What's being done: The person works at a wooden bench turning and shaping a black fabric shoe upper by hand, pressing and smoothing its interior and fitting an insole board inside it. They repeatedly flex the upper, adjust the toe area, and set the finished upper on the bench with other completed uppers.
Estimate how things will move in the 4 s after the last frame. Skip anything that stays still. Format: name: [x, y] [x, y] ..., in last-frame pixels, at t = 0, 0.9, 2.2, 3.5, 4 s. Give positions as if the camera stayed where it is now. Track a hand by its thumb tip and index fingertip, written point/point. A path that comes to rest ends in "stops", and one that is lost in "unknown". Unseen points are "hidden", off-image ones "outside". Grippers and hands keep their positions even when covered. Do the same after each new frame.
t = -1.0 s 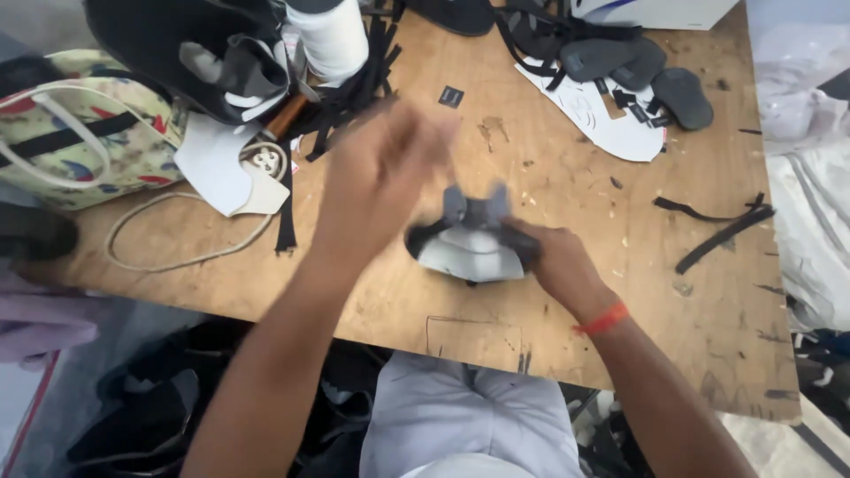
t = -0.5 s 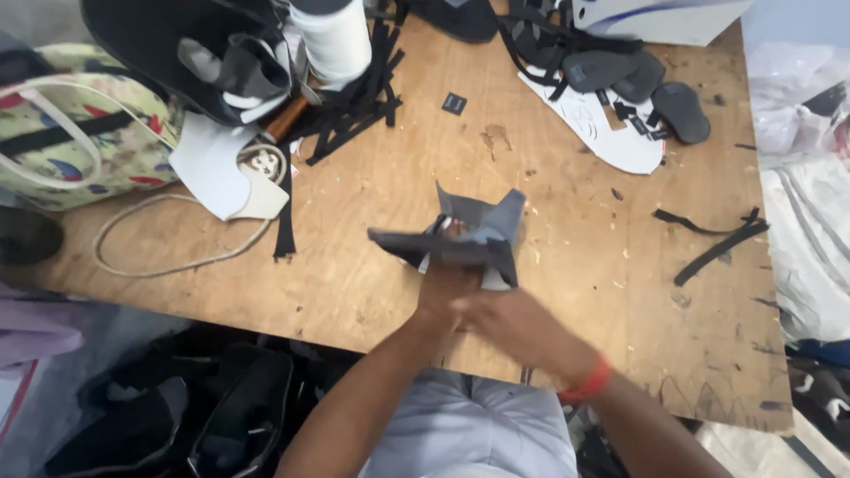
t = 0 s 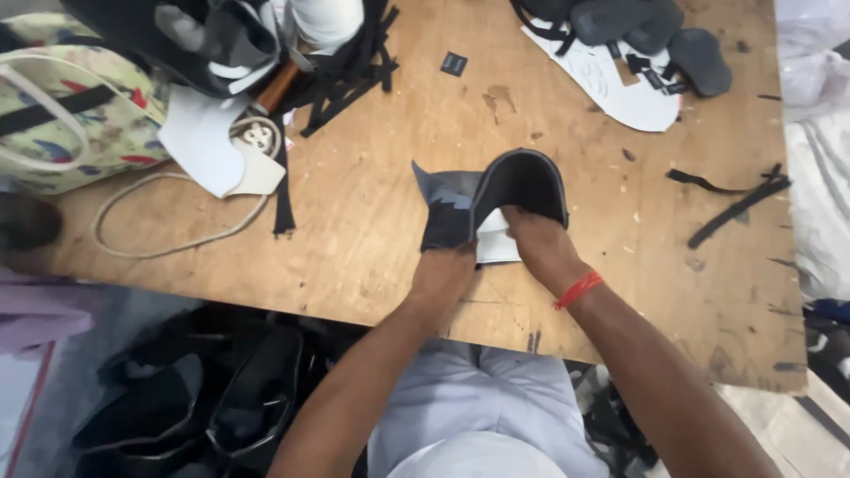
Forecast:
black and grey fabric shoe upper: [485, 202] [510, 208] [467, 206] [497, 238] [533, 241]
left hand: [476, 270]/[472, 249] [476, 267]/[478, 246] [496, 265]/[484, 231] [498, 261]/[506, 230] [500, 285]/[500, 287]
right hand: [514, 232]/[504, 214] [520, 225]/[515, 215] [470, 233]/[475, 236] [503, 252]/[493, 225] [506, 281]/[499, 258]

